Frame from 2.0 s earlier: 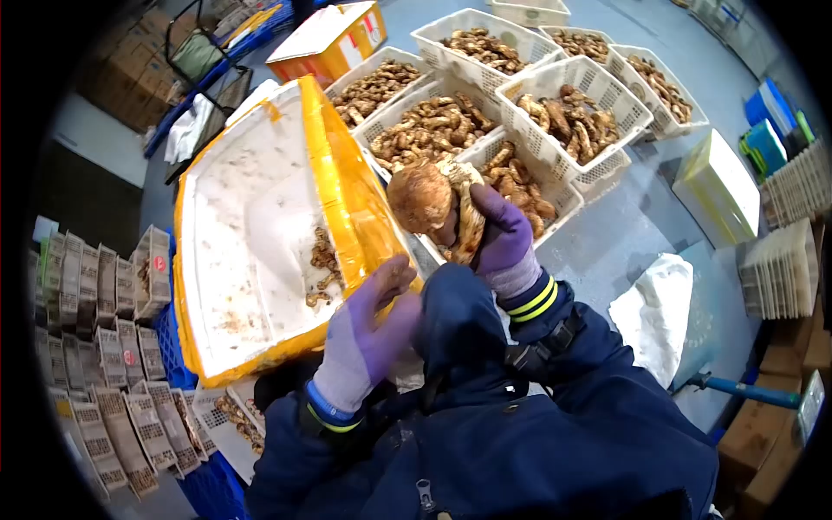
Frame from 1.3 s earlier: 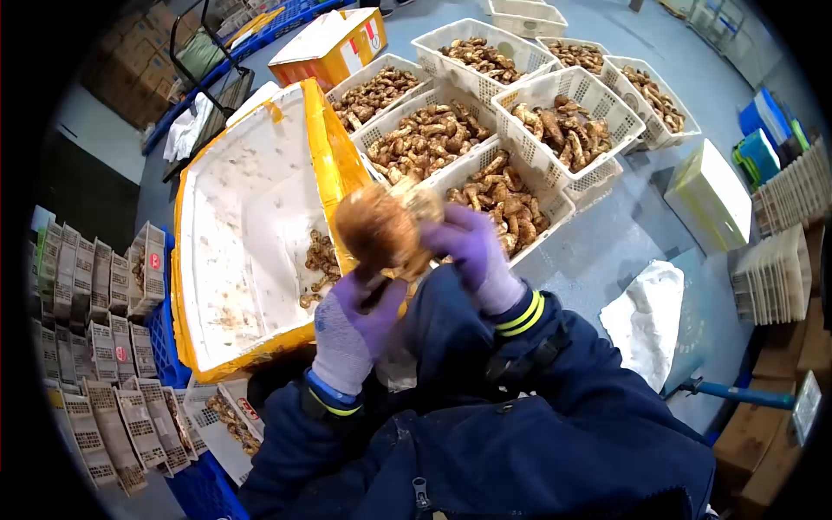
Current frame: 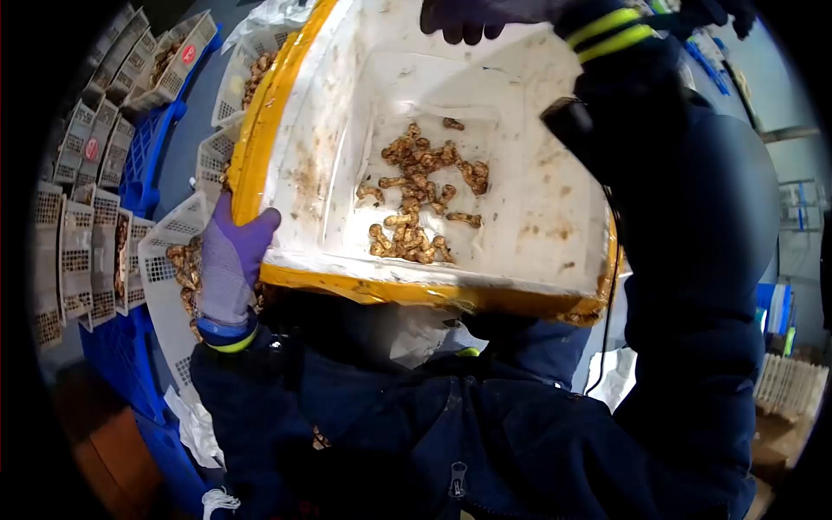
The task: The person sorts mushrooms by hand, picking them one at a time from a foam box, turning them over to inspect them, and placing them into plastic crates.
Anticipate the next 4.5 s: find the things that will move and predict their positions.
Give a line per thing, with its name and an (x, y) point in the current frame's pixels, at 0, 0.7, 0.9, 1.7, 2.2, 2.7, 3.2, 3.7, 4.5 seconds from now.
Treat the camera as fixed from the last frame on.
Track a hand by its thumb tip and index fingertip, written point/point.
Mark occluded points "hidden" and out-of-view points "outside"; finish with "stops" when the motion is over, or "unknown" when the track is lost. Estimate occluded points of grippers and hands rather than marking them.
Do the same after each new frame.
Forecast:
white foam box with yellow tape: (435, 162) (386, 199) (360, 202) (354, 215) (371, 206) (419, 163) (473, 184) stops
bent mushroom with round cap: hidden hidden hidden hidden (387, 206) (357, 266) (459, 406) (484, 363) (426, 355)
slender brown-capped mushroom: hidden hidden hidden hidden hidden hidden (625, 443) (614, 368) (551, 359)
left hand: (271, 213)/(261, 192) (266, 294)/(225, 280) (287, 290)/(237, 277) (270, 330)/(211, 314) (282, 283)/(236, 257) (265, 329)/(245, 270) (477, 444)/(485, 379) (484, 397)/(493, 344) (431, 390)/(444, 326)
right hand: (435, 17)/(436, 34) (426, 233)/(426, 224) (415, 236)/(417, 233) (386, 238)/(390, 238) (389, 183)/(385, 184) (484, 271)/(414, 182) (603, 453)/(605, 475) (685, 372)/(690, 300) (571, 380)/(536, 360)

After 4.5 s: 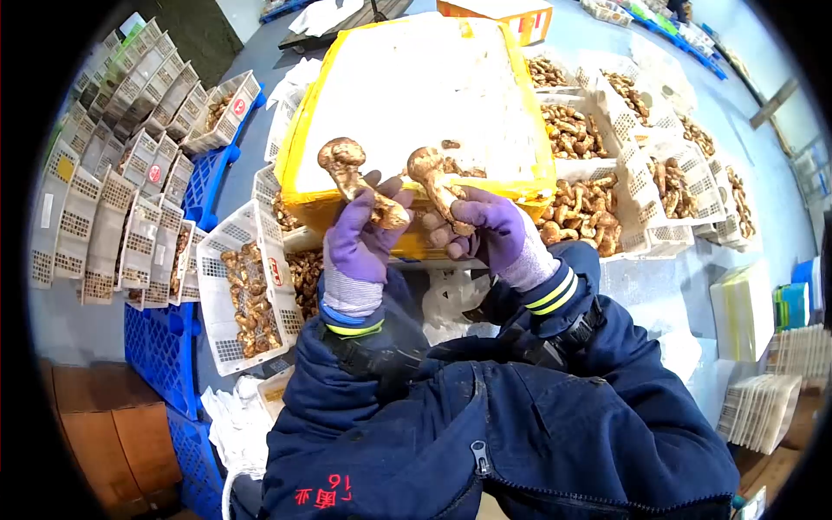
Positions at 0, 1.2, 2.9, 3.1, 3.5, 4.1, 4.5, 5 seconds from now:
white foam box with yellow tape: (416, 130) (387, 124) (399, 179) (408, 166) (377, 184) (380, 208) (378, 191) (409, 111)
bent mushroom with round cap: (359, 186) (255, 239) hidden hidden hidden hidden hidden hidden
left hand: (358, 201)/(375, 181) (270, 233)/(280, 230) (301, 202)/(271, 185) (305, 196)/(275, 191) (298, 214)/(258, 220) (273, 248)/(227, 254) (290, 217)/(254, 225) (309, 106)/(294, 104)
right hand: (462, 204)/(436, 199) (428, 172)/(431, 162) (427, 106)/(435, 108) (440, 145)/(447, 140) (438, 197)/(450, 189) (409, 217)/(418, 211) (413, 213)/(417, 214) (368, 61)/(356, 75)

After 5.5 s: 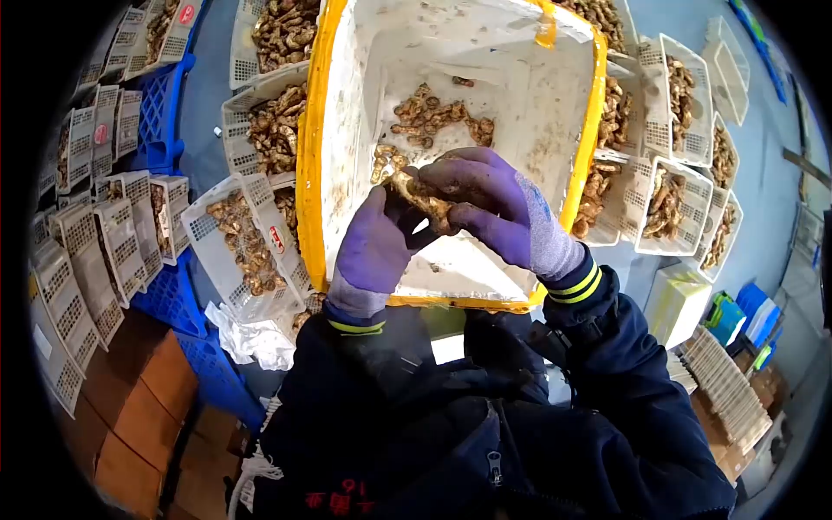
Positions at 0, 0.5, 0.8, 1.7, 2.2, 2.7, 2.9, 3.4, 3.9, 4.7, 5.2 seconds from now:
small brown mushroom: (421, 199) (415, 207) (407, 212) (389, 230) hidden hidden hidden hidden hidden hidden hidden
small-capped mushroom with thick stem: (455, 179) (521, 186) (511, 200) (492, 190) (426, 211) (397, 214) (405, 216) (390, 225) (388, 223) (369, 230) hidden
left hand: (388, 188)/(423, 171) (397, 191)/(416, 170) (393, 192)/(411, 177) (382, 230)/(395, 216) (271, 259)/(262, 252) (397, 243)/(415, 257) (405, 247)/(423, 262) (403, 253)/(387, 226) (396, 256)/(386, 227) (373, 250)/(367, 238) (242, 261)/(260, 245)
right hand: (457, 217)/(428, 179) (548, 173)/(528, 139) (536, 178)/(511, 144) (535, 183)/(499, 141) (462, 195)/(431, 161) (424, 214)/(400, 180) (427, 220)/(409, 197) (408, 211)/(393, 175) (402, 203)/(394, 180) (422, 211)/(401, 172) (462, 196)/(466, 185)

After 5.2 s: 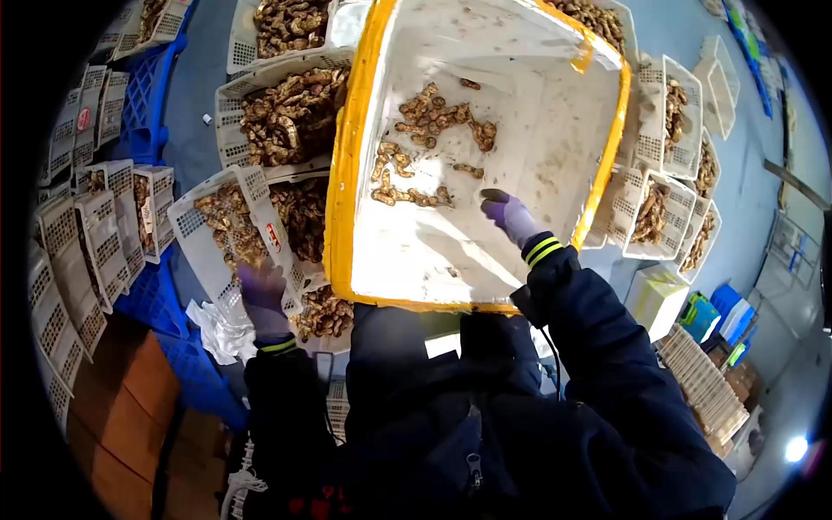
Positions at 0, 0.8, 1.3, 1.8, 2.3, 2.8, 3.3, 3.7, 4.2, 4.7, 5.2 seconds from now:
white foam box with yellow tape: (468, 153) (397, 156) (441, 152) (472, 137) stops
long pale curved mushroom: hidden hidden (463, 146) (433, 99) (526, 193) (528, 244) (518, 207) (580, 202) (642, 213) (644, 229) (649, 241)
curved brown mushroom with broad cap: hidden hidden (461, 156) (450, 153) (440, 226) (492, 312) (509, 298) (547, 276) (590, 259) (620, 254) (627, 256)
left hand: (252, 265)/(269, 247) (348, 238)/(307, 237) (352, 220)/(316, 216) (427, 218)/(399, 176) (425, 196)/(432, 168) (490, 222)/(514, 219) (533, 217)/(532, 220) (551, 186)/(562, 216) (600, 190)/(601, 218) (644, 207)/(623, 188) (644, 206)/(637, 201)
right hand: (481, 204)/(482, 192) (470, 134)/(480, 124) (455, 137)/(450, 138) (435, 167)/(417, 94) (521, 228)/(514, 174) (536, 277)/(518, 218) (559, 246)/(528, 241) (611, 238)/(582, 241) (661, 251)/(634, 239) (657, 264)/(640, 254) (664, 268)/(644, 264)

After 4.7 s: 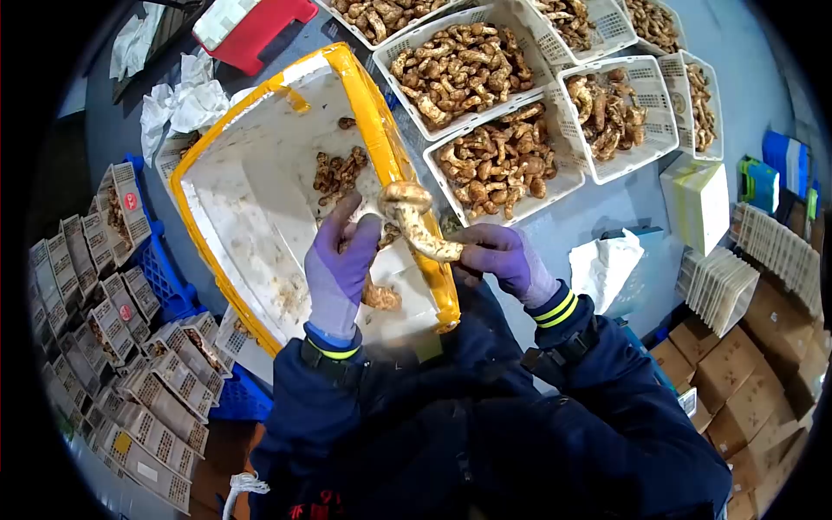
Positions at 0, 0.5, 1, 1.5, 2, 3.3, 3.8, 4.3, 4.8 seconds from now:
long pale curved mushroom: (417, 226) (417, 242) (484, 137) hidden hidden hidden hidden hidden hidden
curved brown mushroom with broad cap: (373, 289) (364, 294) (326, 288) (359, 264) (325, 269) (290, 271) (307, 262) (315, 251) (331, 238)
left hand: (369, 220)/(363, 206) (359, 226)/(369, 214) (283, 235)/(318, 222) (316, 246)/(336, 232) (285, 266)/(304, 239) (313, 287)/(320, 272) (326, 284)/(317, 280) (319, 294)/(316, 270) (324, 277)/(338, 267)
right hand: (465, 254)/(447, 249) (476, 254)/(451, 262) (510, 156)/(503, 168) (475, 91)/(467, 77) (358, 286)/(347, 255) (326, 303)/(344, 318) (324, 265)/(328, 257) (322, 255)/(334, 263) (332, 247)/(352, 256)

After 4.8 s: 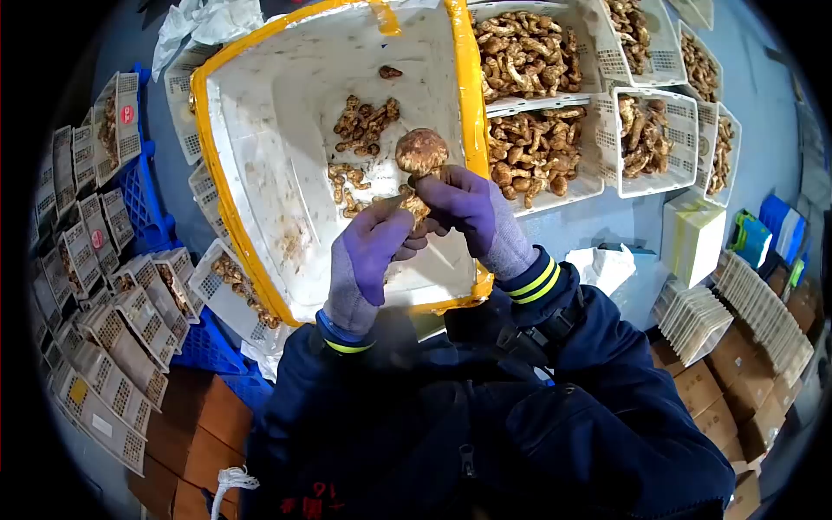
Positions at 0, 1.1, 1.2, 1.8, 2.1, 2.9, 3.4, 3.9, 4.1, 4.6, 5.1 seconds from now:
white foam box with yellow tape: (348, 156) (348, 156) (348, 156) (355, 163) (365, 155) (371, 158) (386, 160) (340, 203) (339, 209) (337, 209) (380, 153)
curved brown mushroom with broad cap: (419, 175) (505, 160) (508, 162) (188, 193) (206, 205) hidden hidden hidden hidden hidden hidden
handful of mushrooms: hidden hidden hidden hidden hidden hidden (365, 120) (365, 120) (359, 120) (362, 130) (309, 155)
left hand: (403, 219)/(411, 212) (451, 176)/(474, 176) (457, 179)/(471, 174) (194, 233)/(206, 222) (199, 222)/(206, 221) (260, 228)/(238, 209) (263, 229)/(233, 219) (265, 243)/(229, 252) (265, 248)/(226, 261) (262, 244)/(226, 256) (255, 221)/(223, 214)
right hand: (424, 185)/(437, 203) (516, 174)/(494, 160) (520, 172)/(496, 160) (451, 101)/(482, 71) (446, 100)/(486, 66) (447, 96)/(482, 66) (364, 117)/(380, 91) (355, 128)/(365, 107) (357, 126)/(365, 104) (359, 135)/(368, 122) (322, 139)/(304, 147)

